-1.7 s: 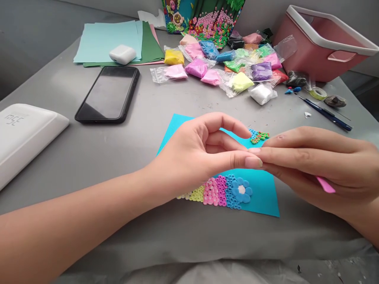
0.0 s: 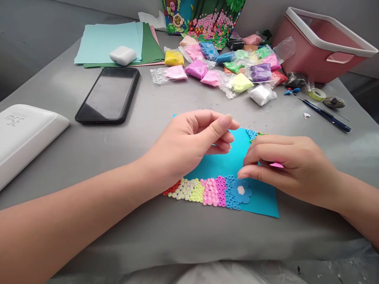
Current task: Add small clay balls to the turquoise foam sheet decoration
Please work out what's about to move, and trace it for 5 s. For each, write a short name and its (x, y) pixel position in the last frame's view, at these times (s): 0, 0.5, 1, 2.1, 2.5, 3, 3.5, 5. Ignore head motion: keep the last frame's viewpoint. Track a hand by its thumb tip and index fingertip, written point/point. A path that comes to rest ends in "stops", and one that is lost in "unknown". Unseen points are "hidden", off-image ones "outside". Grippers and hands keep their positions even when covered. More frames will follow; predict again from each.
pink plastic sculpting tool: (274, 165) (258, 176) (260, 166) (300, 158) (281, 163) (279, 164) (339, 135) (338, 151)
left hand: (251, 112)/(240, 132) (242, 122)/(239, 126) (243, 122)/(239, 126) (243, 123)/(238, 128) (242, 124)/(237, 128) (242, 125)/(237, 128) (250, 141)/(245, 132) (262, 138)/(261, 147)
right hand: (239, 172)/(249, 174) (248, 168)/(229, 175) (244, 165)/(236, 170) (290, 151)/(267, 174) (262, 161)/(256, 179) (251, 167)/(253, 181) (285, 126)/(266, 135) (286, 129)/(274, 132)

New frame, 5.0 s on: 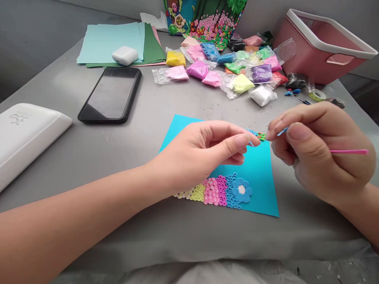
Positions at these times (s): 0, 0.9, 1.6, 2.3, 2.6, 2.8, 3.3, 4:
pink plastic sculpting tool: (338, 151) (318, 171) (305, 164) (280, 170) (283, 170) (277, 170) (290, 166) (281, 165)
left hand: (263, 138)/(262, 147) (255, 135)/(245, 138) (219, 85)/(214, 129) (229, 108)/(222, 131) stops
right hand: (287, 129)/(275, 133) (261, 152)/(266, 163) (246, 161)/(250, 164) (248, 172)/(235, 180) (248, 173)/(243, 181) (245, 172)/(238, 181) (256, 164)/(246, 181) (266, 158)/(259, 184)

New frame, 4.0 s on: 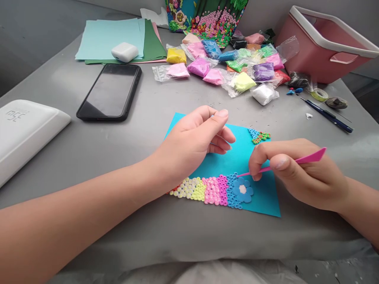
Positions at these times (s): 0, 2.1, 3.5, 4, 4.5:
pink plastic sculpting tool: (284, 165) (357, 92) (316, 105) (279, 127) (314, 170)
turquoise foam sheet with clay decoration: (220, 162) (292, 66) (252, 126) (245, 152) (250, 160)
left hand: (234, 107)/(225, 129) (239, 53)/(189, 69) (223, 68)/(177, 81) (215, 77)/(220, 106) (276, 159)/(251, 130)
right hand: (269, 158)/(260, 184) (306, 83)/(298, 65) (270, 114)/(258, 110) (256, 142)/(277, 137) (255, 153)/(250, 150)

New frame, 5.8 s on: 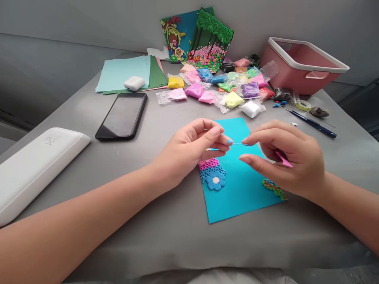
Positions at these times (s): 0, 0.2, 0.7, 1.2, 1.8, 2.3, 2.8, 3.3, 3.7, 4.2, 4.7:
pink plastic sculpting tool: (283, 159) (281, 163) (301, 173) (298, 173) (301, 176) (314, 170) (280, 172) (255, 185) (260, 182) (254, 176) (277, 161)
small piece of blue clay: (230, 143) (236, 149) (236, 148) (242, 160) (242, 157) hidden hidden hidden hidden hidden hidden
left hand: (229, 126)/(223, 136) (231, 127)/(228, 143) (246, 152)/(238, 142) (253, 165)/(240, 158) (250, 163)/(240, 153) (240, 141)/(244, 148) (226, 117)/(222, 137) (223, 119)/(217, 140) (217, 119)/(217, 140) (222, 119)/(217, 141) (220, 121)/(219, 144)
right hand: (241, 157)/(246, 149) (238, 158)/(244, 152) (251, 154)/(245, 157) (246, 165)/(264, 171) (249, 162)/(241, 167) (256, 153)/(246, 154) (236, 167)/(243, 169) (237, 174)/(225, 178) (240, 171)/(229, 179) (235, 170)/(227, 177) (281, 153)/(250, 173)

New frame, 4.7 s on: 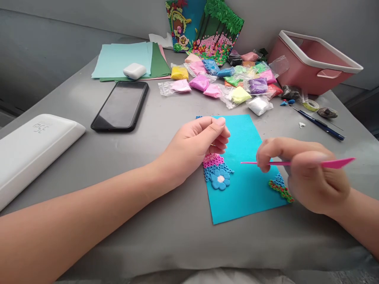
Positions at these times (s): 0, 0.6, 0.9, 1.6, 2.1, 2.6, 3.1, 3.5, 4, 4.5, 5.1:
pink plastic sculpting tool: (296, 163) (271, 166) (269, 166) (321, 183) (319, 167) (310, 159) (296, 153) (297, 153) (297, 153) (298, 152) (300, 153)
black smartphone: (121, 106) (121, 106) (121, 106) (121, 106) (121, 106) (122, 103) (108, 67) (133, 101) (140, 115) stops
left hand: (230, 116)/(228, 141) (231, 119)/(229, 143) (232, 119)/(230, 141) (252, 146)/(259, 160) (225, 111)/(227, 114) (147, 108)/(118, 107) (105, 63)/(115, 64) (127, 77)/(149, 82) (149, 118)/(126, 85) (146, 134)/(130, 87) (123, 89)/(112, 82)
right hand: (306, 154)/(260, 174) (258, 160)/(251, 179) (252, 161)/(249, 178) (255, 159)/(245, 150) (261, 149)/(269, 153) (261, 142)/(269, 150) (256, 141)/(259, 148) (255, 143)/(257, 148) (258, 141)/(257, 148) (258, 140)/(257, 145) (258, 142)/(260, 147)

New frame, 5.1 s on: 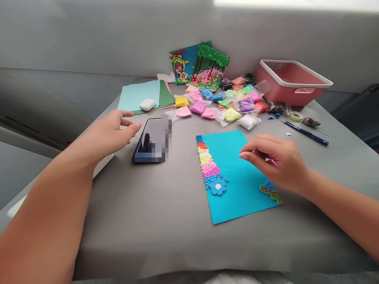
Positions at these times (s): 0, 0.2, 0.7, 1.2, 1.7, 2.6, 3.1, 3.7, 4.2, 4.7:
pink plastic sculpting tool: (272, 160) (272, 160) (271, 162) (272, 161) (274, 160) (278, 155) (281, 145) (279, 147) (282, 148) (284, 149)
left hand: (141, 123)/(133, 116) (148, 128)/(134, 118) (157, 132)/(139, 118) (155, 130)/(136, 116) (154, 140)/(135, 118) (139, 116)/(140, 109) (138, 124)/(144, 116) (146, 124)/(151, 116) (143, 128)/(147, 117) (139, 129)/(143, 121)
right hand: (242, 154)/(245, 158) (241, 154)/(244, 158) (242, 154)/(245, 158) (245, 153)/(246, 158) (242, 155)/(247, 158) (249, 146)/(247, 150) (255, 138)/(248, 136) (255, 137)/(246, 136) (249, 143)/(251, 144) (255, 140)/(248, 139)

